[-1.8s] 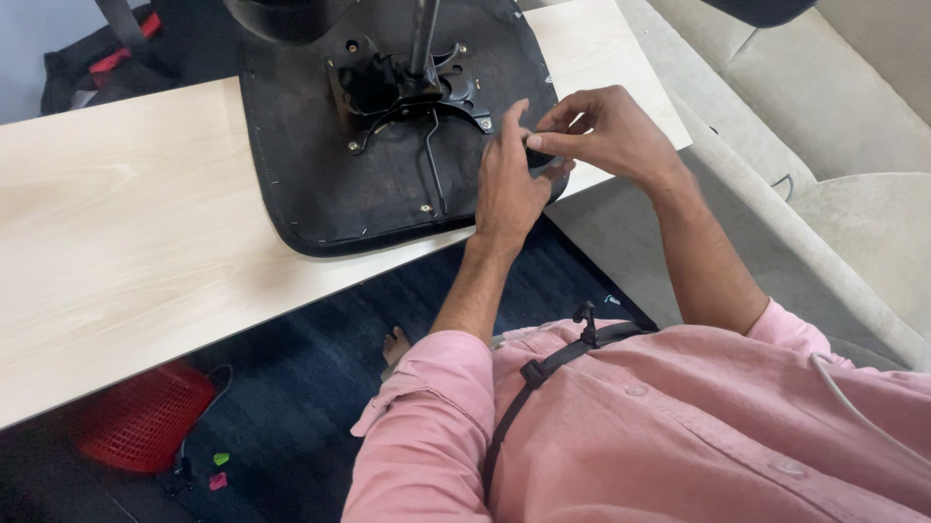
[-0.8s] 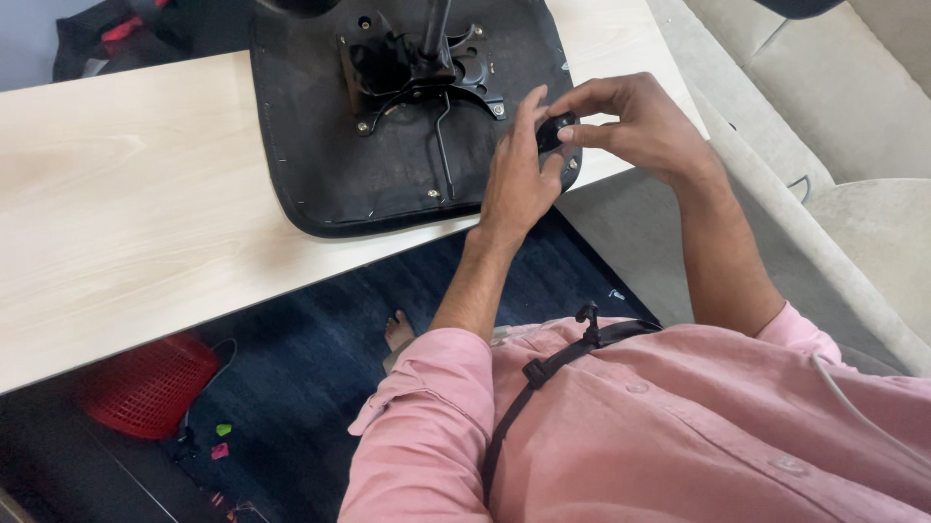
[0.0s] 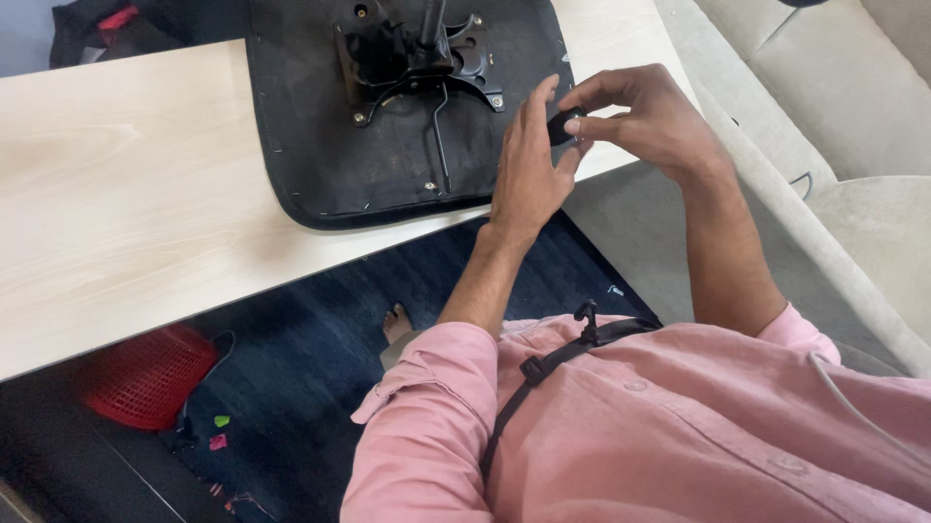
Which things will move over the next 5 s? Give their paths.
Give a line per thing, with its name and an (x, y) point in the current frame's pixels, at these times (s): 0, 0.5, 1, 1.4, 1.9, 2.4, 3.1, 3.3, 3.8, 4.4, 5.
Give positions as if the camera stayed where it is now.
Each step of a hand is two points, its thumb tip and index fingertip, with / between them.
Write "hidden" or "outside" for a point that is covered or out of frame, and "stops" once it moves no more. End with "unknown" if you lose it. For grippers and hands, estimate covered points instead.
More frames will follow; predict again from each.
left hand: (583, 147)/(551, 80) (573, 141)/(534, 75) (567, 134)/(541, 63) (566, 139)/(541, 70) (580, 145)/(550, 77) (599, 149)/(558, 75) (571, 137)/(553, 73) (583, 144)/(544, 76) (558, 143)/(542, 72) (592, 136)/(551, 60) (577, 129)/(550, 65)
right hand: (569, 128)/(567, 106) (567, 127)/(569, 104) (570, 120)/(571, 99) (564, 129)/(568, 100) (576, 127)/(566, 107) (584, 125)/(578, 102) (568, 129)/(562, 97) (574, 125)/(577, 99) (563, 128)/(563, 96) (571, 122)/(567, 97) (575, 118)/(574, 88)

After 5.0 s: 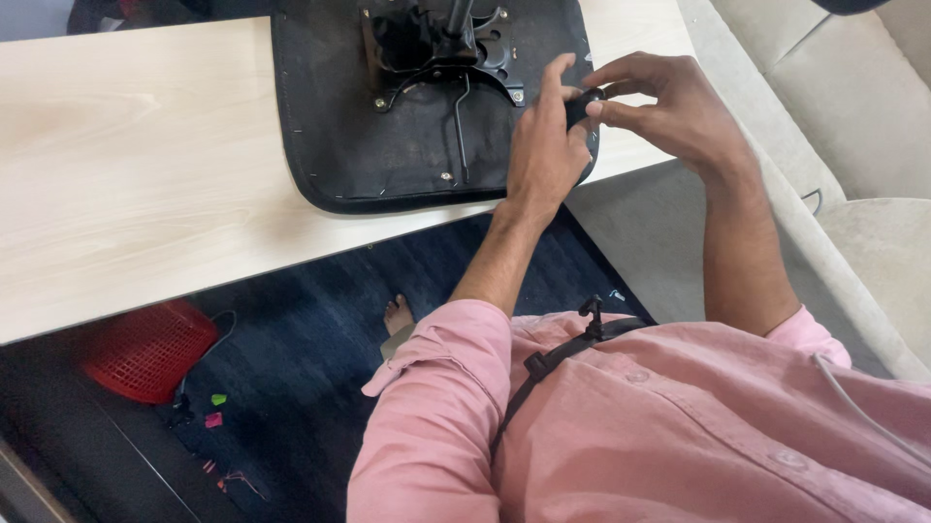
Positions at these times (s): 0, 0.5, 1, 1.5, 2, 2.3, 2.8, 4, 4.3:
black-handled screwdriver: (580, 108) (580, 112) (580, 113) (581, 116) (579, 102) (572, 113) (573, 111) (571, 123) (577, 132)
left hand: (590, 124)/(568, 58) (586, 129)/(563, 57) (593, 127)/(555, 53) (595, 133)/(564, 67) (590, 124)/(569, 62) (583, 133)/(561, 69) (586, 126)/(562, 59) (583, 139)/(562, 77) (600, 146)/(582, 99)
right hand: (590, 112)/(591, 82) (582, 116)/(576, 96) (587, 119)/(589, 90) (589, 120)/(593, 96) (588, 119)/(580, 85) (584, 121)/(590, 94) (583, 118)/(572, 86) (589, 132)/(578, 104) (593, 136)/(593, 109)

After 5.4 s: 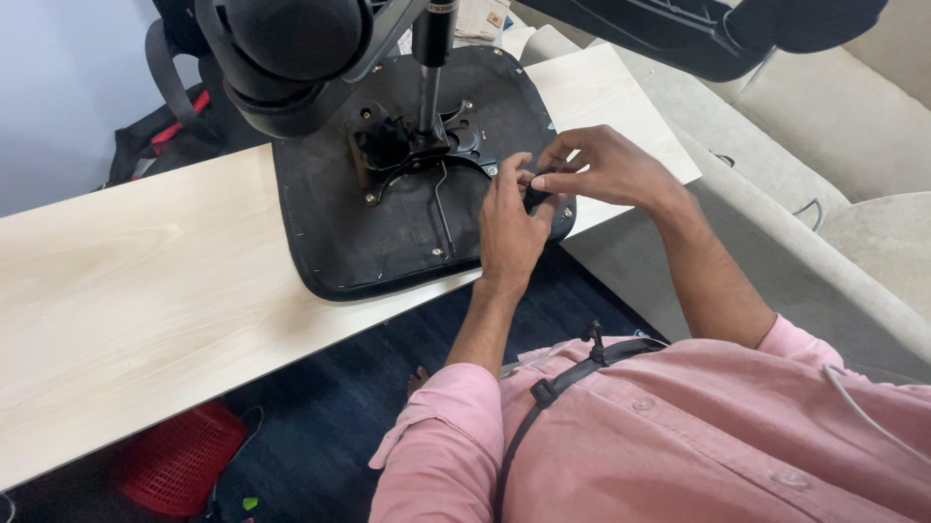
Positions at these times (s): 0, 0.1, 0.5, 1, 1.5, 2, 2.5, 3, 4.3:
black-handled screwdriver: (534, 193) (537, 185) (540, 186) (546, 184) (547, 190) (548, 188) (548, 180) (547, 178) (542, 187)
left hand: (557, 201)/(525, 158) (545, 197)/(520, 146) (551, 201)/(537, 179) (565, 203)/(534, 159) (575, 199)/(541, 168) (564, 203)/(542, 181) (557, 190)/(542, 158) (556, 189)/(536, 159) (568, 205)/(528, 155)
right hand: (545, 189)/(552, 173) (539, 196)/(529, 166) (545, 195)/(530, 172) (549, 183)/(549, 167) (548, 177)/(554, 165) (551, 187)/(555, 161) (555, 190)/(543, 164) (556, 183)/(551, 156) (549, 183)/(549, 164)

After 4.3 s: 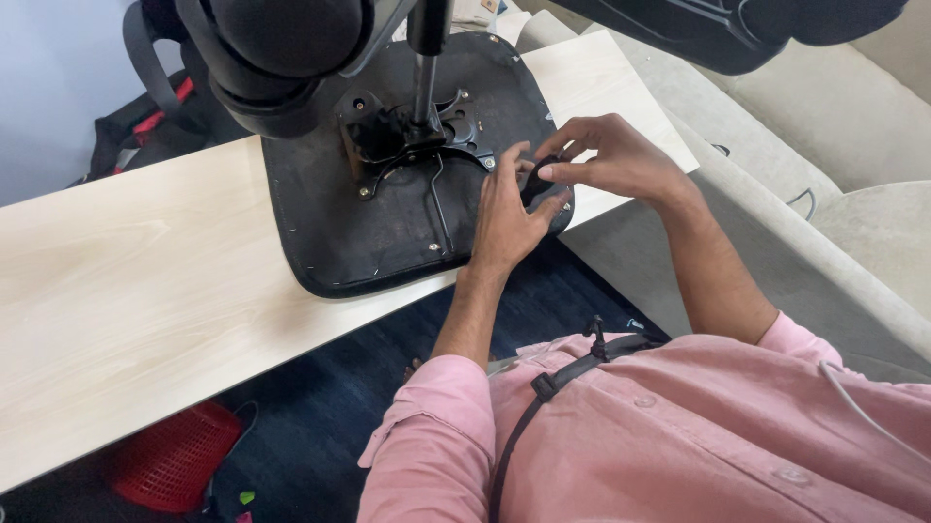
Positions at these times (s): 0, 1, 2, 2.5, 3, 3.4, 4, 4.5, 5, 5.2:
black-handled screwdriver: (538, 180) (547, 180) (426, 203) (383, 220) (395, 217) (397, 216) (384, 223) (395, 225) (398, 227) (391, 235)
left hand: (564, 199)/(524, 147) (560, 189)/(515, 137) (447, 218)/(427, 191) (409, 233)/(370, 198) (427, 232)/(380, 212) (423, 238)/(386, 220) (403, 236)/(377, 209) (427, 242)/(381, 208) (424, 237)/(386, 215) (417, 237)/(381, 205)
right hand: (545, 177)/(546, 156) (550, 195)/(530, 170) (435, 222)/(415, 187) (389, 232)/(376, 197) (397, 233)/(396, 199) (397, 228)/(392, 199) (386, 244)/(358, 213) (390, 236)/(378, 213) (399, 236)/(388, 212) (393, 249)/(368, 227)

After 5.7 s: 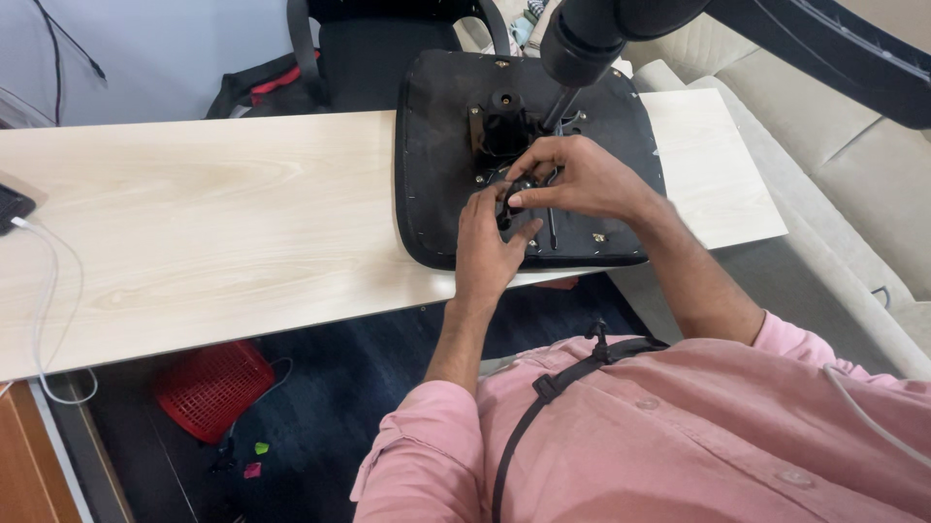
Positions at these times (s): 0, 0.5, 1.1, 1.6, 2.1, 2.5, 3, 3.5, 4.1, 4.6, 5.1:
left hand: (535, 222)/(503, 183) (524, 220)/(500, 194) (535, 219)/(513, 195) (527, 224)/(506, 209) (511, 216)/(496, 200) (518, 216)/(501, 187) (536, 217)/(514, 188) (547, 225)/(519, 197) (528, 215)/(511, 181) (544, 221)/(517, 178) (533, 207)/(517, 172)
right hand: (521, 205)/(517, 179) (519, 220)/(505, 191) (517, 213)/(504, 191) (521, 217)/(518, 189) (512, 223)/(491, 191) (520, 217)/(498, 186) (525, 206)/(508, 185) (521, 201)/(519, 181) (527, 198)/(511, 177) (529, 198)/(527, 176) (527, 200)/(515, 170)

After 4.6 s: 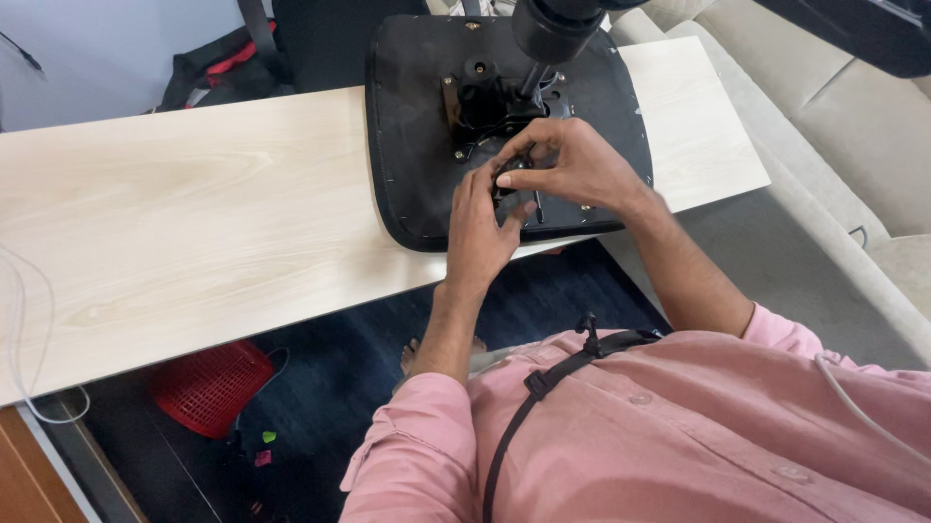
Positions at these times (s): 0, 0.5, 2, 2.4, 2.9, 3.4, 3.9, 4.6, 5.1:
left hand: (529, 207)/(498, 163) (517, 192)/(497, 156) (516, 198)/(497, 169) (515, 198)/(494, 160) (510, 197)/(492, 153) (528, 204)/(490, 156) (506, 196)/(484, 161) (527, 202)/(491, 158) (511, 189)/(489, 155)
right hand: (511, 184)/(508, 160) (510, 189)/(495, 158) (504, 195)/(490, 165) (502, 193)/(488, 164) (504, 183)/(488, 162) (503, 180)/(500, 158) (502, 190)/(484, 159) (507, 176)/(507, 158) (498, 180)/(486, 154)

